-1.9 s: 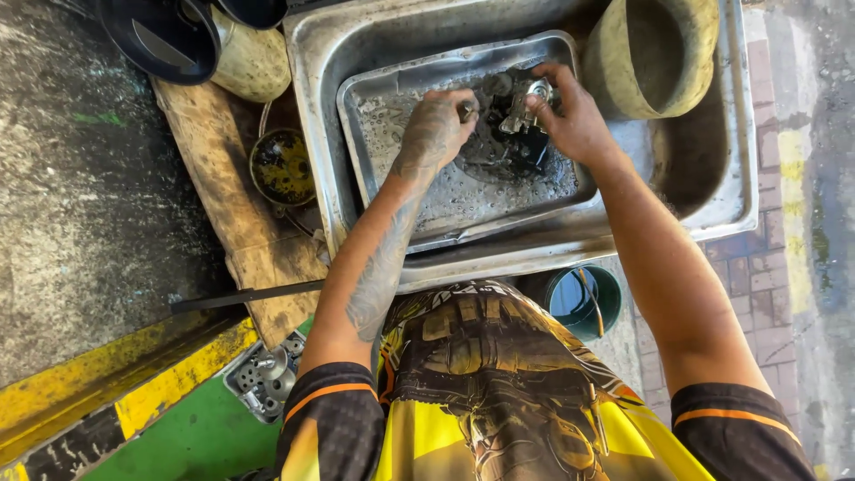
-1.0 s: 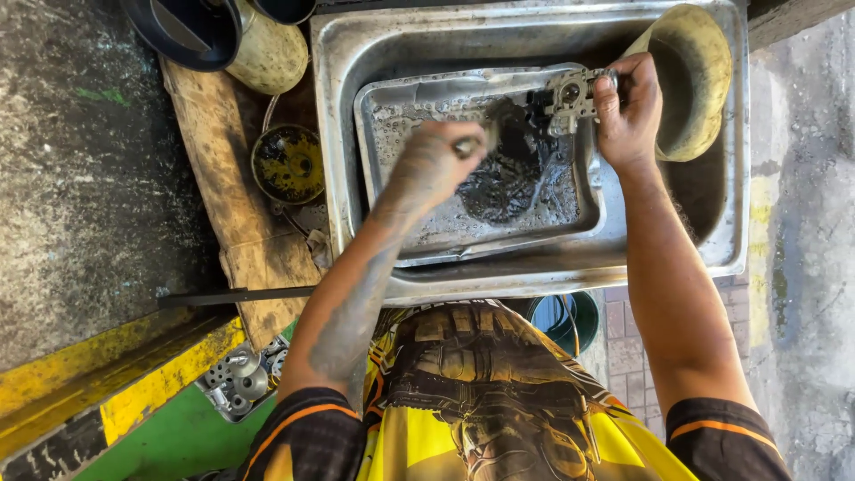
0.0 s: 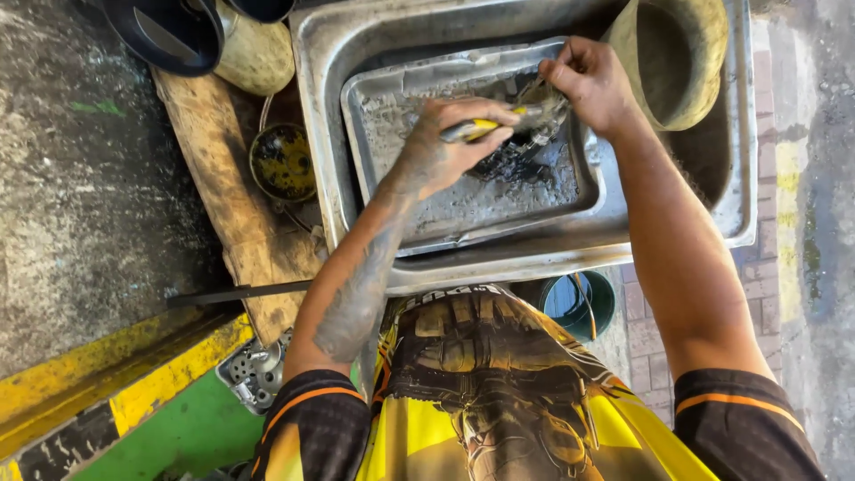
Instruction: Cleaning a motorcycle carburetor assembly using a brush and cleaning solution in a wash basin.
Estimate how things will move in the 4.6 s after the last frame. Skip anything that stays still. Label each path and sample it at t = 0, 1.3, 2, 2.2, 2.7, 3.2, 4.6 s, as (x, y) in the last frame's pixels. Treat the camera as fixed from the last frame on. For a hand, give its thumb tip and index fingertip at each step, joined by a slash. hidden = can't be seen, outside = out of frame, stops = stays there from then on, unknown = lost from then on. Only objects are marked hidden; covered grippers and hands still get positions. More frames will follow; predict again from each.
metal carburetor assembly: (545, 107) (537, 101) (541, 119) (542, 119) (540, 119) (549, 104) (609, 92)
yellow-handled paintbrush: (492, 123) (485, 115) (491, 133) (496, 129) (500, 132) (492, 123) (453, 143)
left hand: (499, 140)/(505, 124) (503, 130)/(503, 117) (492, 134)/(510, 132) (501, 142)/(513, 137) (505, 146)/(518, 138) (500, 132)/(511, 123) (462, 151)/(464, 144)
right hand: (536, 72)/(556, 87) (545, 85)/(572, 84) (549, 84)/(573, 85) (546, 83)/(570, 84) (544, 86)/(564, 86) (565, 60)/(587, 74) (668, 69)/(657, 68)

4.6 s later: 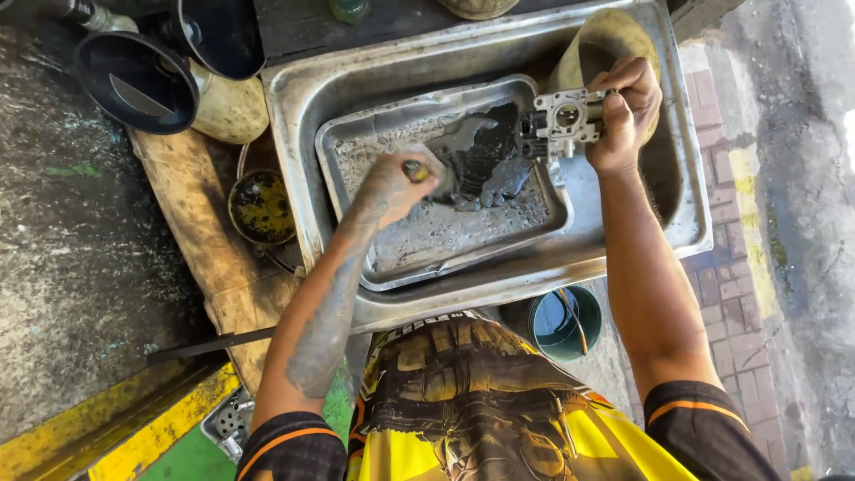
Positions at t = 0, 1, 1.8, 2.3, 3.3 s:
metal carburetor assembly: (564, 120) (522, 101) (518, 113) (516, 139) (518, 147)
yellow-handled paintbrush: (426, 175) (473, 134) (489, 132) (486, 149) (464, 137)
left hand: (436, 182)/(437, 175) (489, 129)/(488, 118) (493, 143)/(497, 135) (484, 163)/(494, 152) (476, 154)/(479, 145)
right hand: (612, 98)/(604, 97) (539, 91)/(556, 99) (516, 92)/(537, 103) (513, 100)/(533, 115) (521, 108)/(544, 114)

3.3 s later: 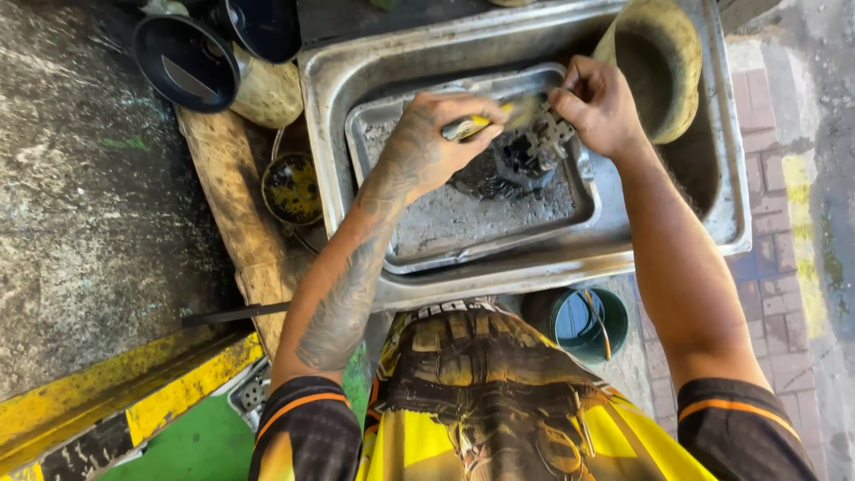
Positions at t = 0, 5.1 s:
right hand: (550, 95)/(574, 102) (573, 171)/(578, 137)

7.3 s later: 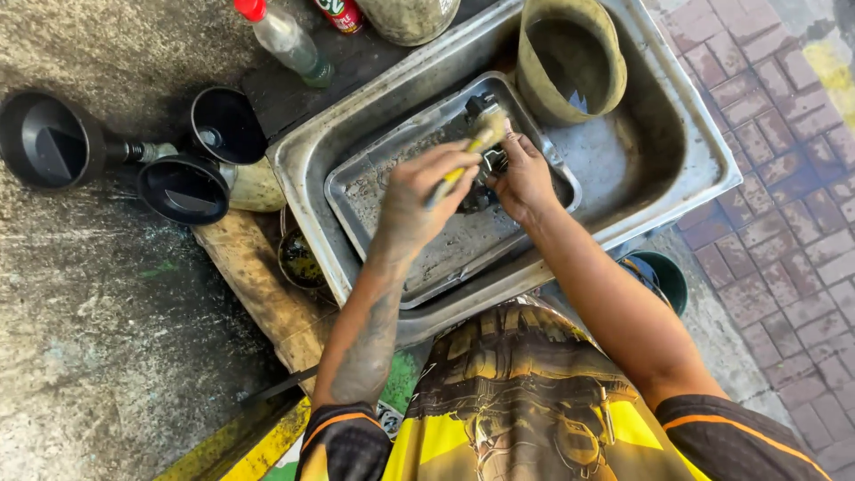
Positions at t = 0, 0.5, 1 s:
yellow-handled paintbrush: (465, 160) (438, 170) (441, 170)
left hand: (469, 172)/(479, 165) (446, 183)/(453, 177) (441, 183)/(448, 181)

